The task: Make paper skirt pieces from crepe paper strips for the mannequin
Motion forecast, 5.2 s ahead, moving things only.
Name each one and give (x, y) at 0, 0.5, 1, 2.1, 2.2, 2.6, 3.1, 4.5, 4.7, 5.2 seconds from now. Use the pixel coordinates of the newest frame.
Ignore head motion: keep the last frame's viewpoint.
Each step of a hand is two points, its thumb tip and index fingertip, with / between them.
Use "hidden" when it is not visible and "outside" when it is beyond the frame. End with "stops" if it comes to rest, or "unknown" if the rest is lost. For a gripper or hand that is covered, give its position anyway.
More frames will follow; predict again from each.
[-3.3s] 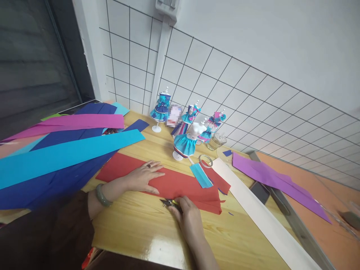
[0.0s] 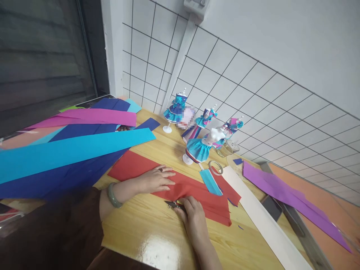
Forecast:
black thread snips: (175, 205) (176, 205) (172, 203) (170, 203) (170, 203) (171, 203) (169, 203) (164, 201) (162, 201) (161, 200)
right hand: (175, 207)/(177, 203) (176, 207)/(178, 205) (173, 206)/(175, 203) (170, 206)/(173, 202) (170, 205)/(173, 202) (171, 207)/(173, 204) (168, 205)/(172, 204) (163, 203)/(165, 202) stops

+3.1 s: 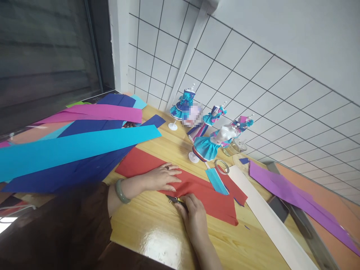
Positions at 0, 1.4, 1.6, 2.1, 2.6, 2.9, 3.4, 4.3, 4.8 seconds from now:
wide red crepe paper sheet: (183, 182) (183, 183) (182, 183) (182, 183) (182, 186) (181, 185) (189, 201) (214, 200) (218, 199)
black thread snips: (177, 200) (172, 199) (170, 199) (169, 198) (213, 206) (236, 210) (260, 238) (280, 218) (252, 220)
left hand: (175, 192)/(182, 183) (175, 193)/(181, 183) (175, 192)/(181, 183) (174, 192)/(181, 183) (176, 192)/(181, 182) (176, 192)/(182, 182) (180, 206)/(189, 195) (187, 206)/(195, 198) (198, 205)/(201, 197)
right hand: (176, 203)/(179, 202) (171, 201)/(172, 200) (169, 201)/(171, 198) (169, 201)/(171, 200) (236, 216)/(230, 217) (231, 208)/(233, 216) (252, 234)/(256, 247) (273, 215)/(272, 219) (255, 224)/(249, 223)

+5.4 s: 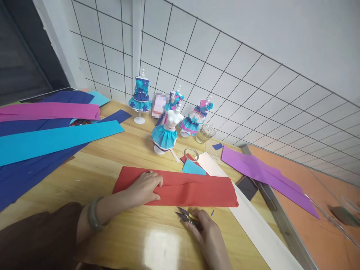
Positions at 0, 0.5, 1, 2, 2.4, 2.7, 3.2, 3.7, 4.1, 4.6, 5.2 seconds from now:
black thread snips: (188, 218) (186, 214) (179, 211) (172, 208) (172, 207) (172, 207) (168, 206) (166, 208) (165, 207) (163, 208) (161, 208)
left hand: (158, 197)/(160, 188) (162, 193)/(159, 192) (162, 192)/(160, 191) (162, 193)/(159, 191) (161, 193)/(160, 191) (161, 193)/(160, 190) (161, 193)/(161, 190) (161, 193)/(161, 190) (161, 193)/(161, 190) (147, 192)/(154, 183) (146, 189)/(150, 187)
right hand: (188, 221)/(190, 217) (186, 217)/(187, 212) (179, 212)/(180, 206) (172, 210)/(174, 205) (172, 209)/(174, 206) (172, 209)/(174, 207) (166, 209)/(170, 205) (165, 210)/(168, 206) (163, 209)/(166, 207) (162, 211)/(166, 207) (159, 210)/(163, 206)

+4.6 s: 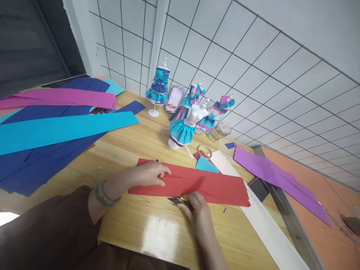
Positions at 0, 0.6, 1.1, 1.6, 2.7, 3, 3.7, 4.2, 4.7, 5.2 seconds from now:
black thread snips: (179, 201) (177, 200) (177, 200) (176, 200) (173, 200) (170, 201) (169, 201) (168, 200) (166, 199) (163, 198)
right hand: (180, 204)/(182, 201) (177, 203)/(179, 199) (176, 202)/(179, 201) (175, 203)/(178, 201) (173, 202)/(176, 201) (170, 202)/(173, 200) (168, 203)/(172, 202) (167, 202)/(171, 202) (164, 202)/(168, 201) (161, 201)/(166, 200)

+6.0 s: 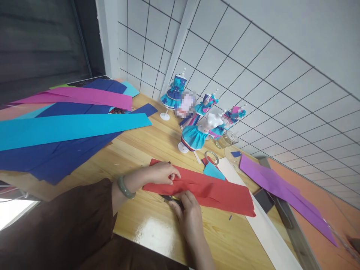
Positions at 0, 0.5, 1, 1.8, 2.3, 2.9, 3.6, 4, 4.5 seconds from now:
black thread snips: (172, 199) (170, 198) (168, 198) (165, 197) (162, 197) (159, 196) (155, 195) (152, 195) (151, 195)
right hand: (171, 200)/(174, 200) (169, 200)/(172, 199) (167, 200)/(170, 199) (164, 199)/(168, 199) (161, 199)/(165, 197) (157, 198)/(161, 196) (153, 197)/(157, 195) (150, 197)/(155, 195) (149, 197)/(153, 195)

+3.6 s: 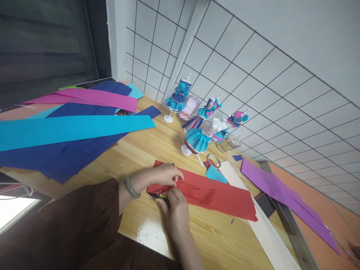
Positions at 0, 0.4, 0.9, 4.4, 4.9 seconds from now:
wide red crepe paper sheet: (200, 189) (200, 189) (199, 189) (142, 190) (109, 160)
left hand: (174, 185)/(183, 181) (174, 185)/(182, 181) (174, 185)/(183, 181) (129, 188)/(132, 187) unknown

